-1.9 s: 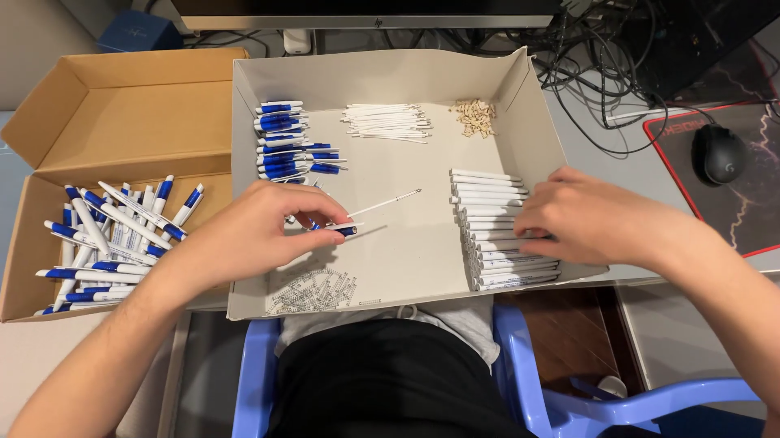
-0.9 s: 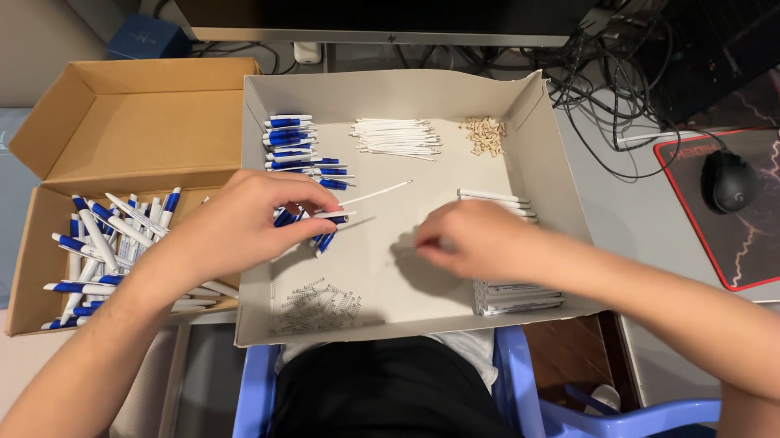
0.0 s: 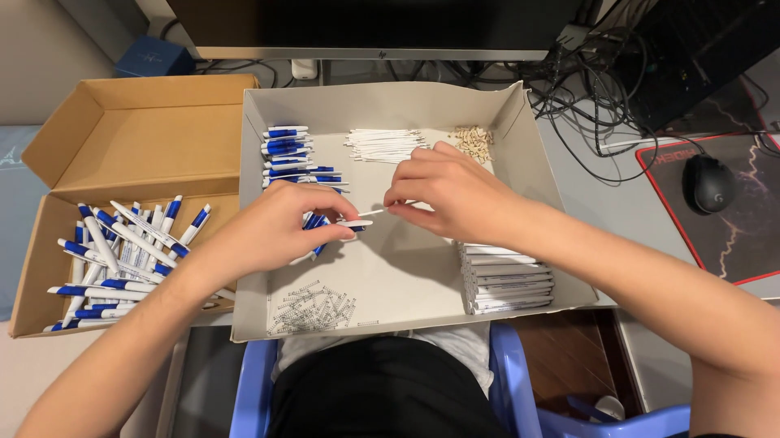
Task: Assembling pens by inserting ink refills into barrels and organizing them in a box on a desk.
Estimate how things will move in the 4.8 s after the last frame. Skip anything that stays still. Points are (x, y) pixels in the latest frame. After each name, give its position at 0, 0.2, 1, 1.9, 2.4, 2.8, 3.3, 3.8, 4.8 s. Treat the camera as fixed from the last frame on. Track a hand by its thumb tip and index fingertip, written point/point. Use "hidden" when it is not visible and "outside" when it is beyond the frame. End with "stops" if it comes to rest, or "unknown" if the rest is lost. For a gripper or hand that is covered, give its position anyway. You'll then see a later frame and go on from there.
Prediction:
thin white ink refill: (375, 212) (382, 209) (395, 138) hidden hidden hidden hidden hidden hidden
blue and white pen top: (352, 225) (356, 220) (355, 199) (384, 210) (390, 211) (381, 209) (360, 209) hidden hidden
left hand: (346, 232)/(355, 228) (351, 229)/(359, 223) (346, 215)/(353, 201) (372, 213)/(377, 194) (367, 205)/(383, 206) (363, 211)/(372, 198) (339, 213)/(357, 202) (280, 181)/(284, 177) (262, 169)/(260, 169)
right hand: (393, 206)/(395, 207) (396, 206)/(398, 206) (409, 139)/(415, 140) (397, 203)/(375, 216) (395, 208)/(376, 223) (400, 211)/(385, 219) (400, 203)/(388, 208) (476, 123)/(478, 123) (481, 132)/(494, 143)

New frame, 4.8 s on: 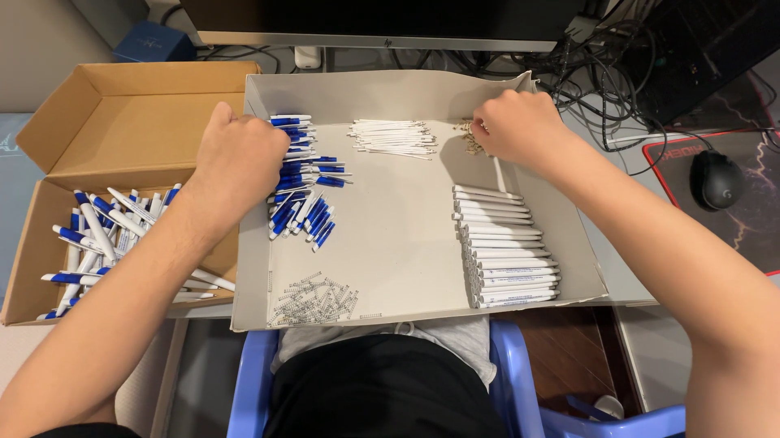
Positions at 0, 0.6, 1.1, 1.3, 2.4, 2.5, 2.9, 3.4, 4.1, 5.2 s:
blue and white pen: (190, 219) (190, 219) (193, 219) (192, 212) (405, 211) (410, 217) (408, 224) (409, 227) (405, 233) (405, 237)
left hand: (264, 160)/(262, 160) (199, 177)/(195, 179) (206, 205)/(202, 200) (204, 195)/(203, 188) (364, 219)/(366, 218) (368, 224)/(368, 227) (369, 244)/(372, 231) (356, 241)/(365, 232) (361, 243)/(368, 236) (359, 244)/(377, 235)
right hand: (487, 126)/(499, 138) (486, 153)/(485, 165) (465, 177)/(467, 182) (470, 178)/(472, 183) (444, 222)/(423, 206) (444, 224)/(432, 231) (439, 220)/(433, 222) (440, 226)/(429, 225) (441, 221)/(445, 242) (439, 231)/(431, 252)

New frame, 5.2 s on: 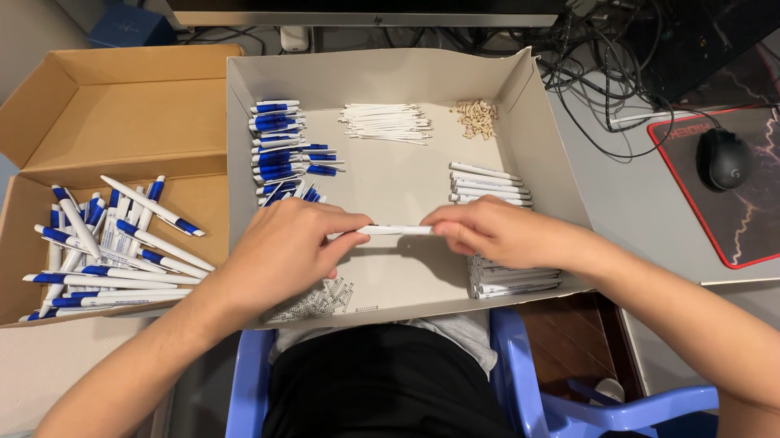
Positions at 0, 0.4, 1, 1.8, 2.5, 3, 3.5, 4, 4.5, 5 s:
blue and white pen: (402, 230) (407, 236) (416, 241) stops
left hand: (354, 237)/(374, 228) (361, 246)/(378, 232) (363, 248)/(353, 262) (370, 246)/(371, 237) (365, 247)/(360, 246) (365, 247)/(360, 247) (365, 247)/(359, 248) (364, 248)/(358, 248) (365, 248)/(354, 250) (366, 249)/(353, 252)
right hand: (438, 221)/(430, 243) (439, 233)/(434, 252) (443, 232)/(433, 248) (433, 238)/(427, 238) (434, 236)/(432, 231) (432, 242)/(441, 233) (435, 243)/(443, 235) (435, 241)/(445, 239) (435, 238)/(436, 239) (435, 242)/(434, 239)

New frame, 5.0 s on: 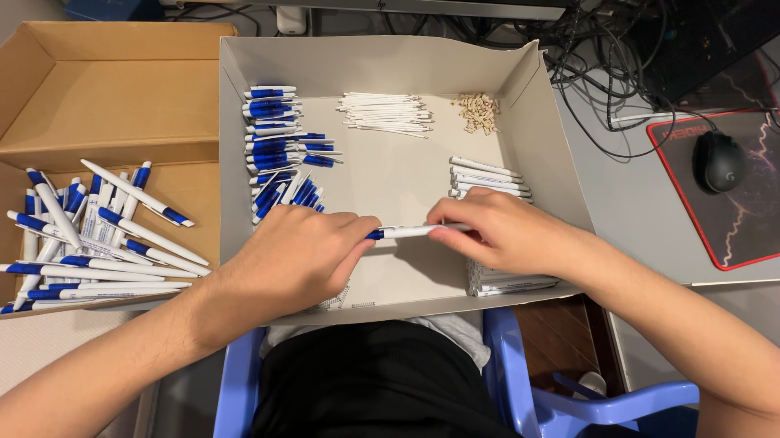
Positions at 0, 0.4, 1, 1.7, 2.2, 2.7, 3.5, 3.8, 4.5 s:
blue and white pen: (414, 231) (415, 232) (415, 232) (418, 231) (430, 222) (449, 207) (451, 205) (445, 214) (470, 193)
blue and white pen top: hidden hidden hidden hidden (368, 228) (354, 222) (346, 218) (381, 248) (333, 235)
thin white ink refill: hidden hidden hidden hidden (394, 225) (394, 214) (387, 211) (393, 224) (373, 209)
left hand: (364, 244)/(351, 246) (364, 244)/(352, 246) (365, 244)/(353, 246) (367, 243)/(371, 238) (363, 236)/(364, 227) (348, 229)/(355, 217) (345, 229)/(351, 223) (376, 258)/(380, 246) (329, 246)/(337, 231)
right hand: (435, 238)/(433, 235) (436, 235)/(434, 240) (434, 243)/(435, 233) (436, 232)/(433, 229) (446, 229)/(438, 219) (454, 215)/(449, 204) (453, 215)/(455, 210) (448, 224)/(448, 217) (478, 206)/(471, 193)

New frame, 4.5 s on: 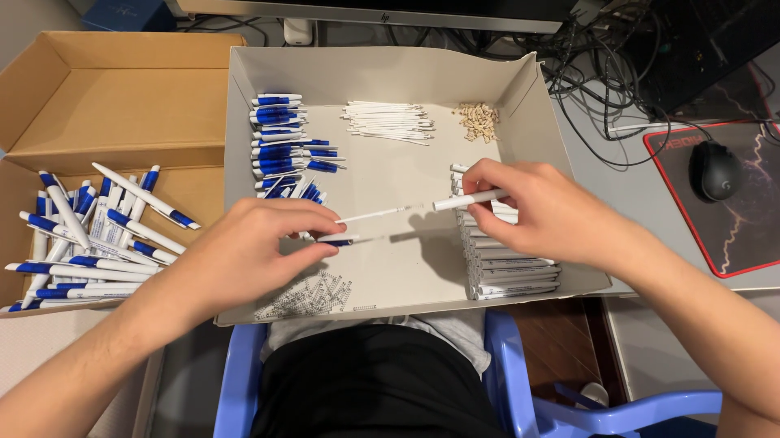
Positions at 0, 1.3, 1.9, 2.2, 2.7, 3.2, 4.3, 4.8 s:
blue and white pen top: (336, 240) (339, 235) (317, 225) (306, 205) (304, 209) (320, 217) (339, 205) (370, 217)
thin white ink refill: (375, 214) (377, 211) (346, 202) (336, 180) (334, 181) (337, 195) hidden hidden
small metal spring: (412, 207) (414, 202) (377, 242) (362, 258) hidden hidden hidden hidden
left hand: (332, 250)/(340, 235) (334, 247)/(343, 234) (312, 237)/(324, 220) (299, 220)/(305, 201) (299, 224)/(304, 204) (316, 230)/(322, 209) (328, 219)/(343, 195) (360, 222)/(372, 205)
right hand: (478, 212)/(470, 200) (501, 225)/(505, 228) (418, 216)/(417, 222) (378, 254)/(374, 258) (317, 281)/(321, 280) (354, 194)/(357, 191) (384, 168)/(366, 176) (386, 226)/(362, 229)

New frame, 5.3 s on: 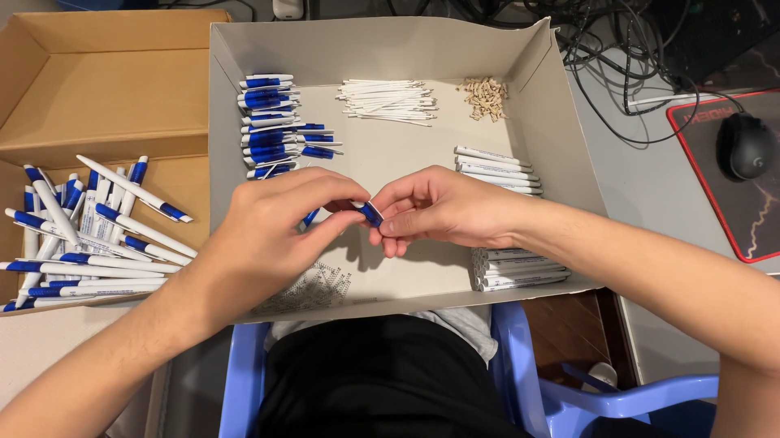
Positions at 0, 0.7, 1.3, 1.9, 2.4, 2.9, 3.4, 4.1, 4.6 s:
blue and white pen: (134, 189) (134, 189) (134, 189) (134, 189) (134, 189) (142, 192) (118, 154) (382, 212) (407, 190)
blue and white pen top: (370, 214) (329, 202) hidden hidden hidden hidden hidden hidden hidden
left hand: (361, 214)/(365, 205) (315, 211)/(335, 188) (254, 156)/(261, 154) (226, 152)/(246, 159) (112, 125)/(127, 107) (150, 203)/(166, 191) (131, 165)/(141, 154) (364, 223)/(359, 219) (366, 212)/(371, 186)
right hand: (383, 230)/(365, 232) (387, 229)/(357, 215) (449, 147)/(436, 143) (527, 77)/(513, 84) (476, 134)/(477, 145) (470, 213)/(470, 212) (468, 214)/(465, 211) (444, 221)/(422, 177) (439, 186)/(432, 183)

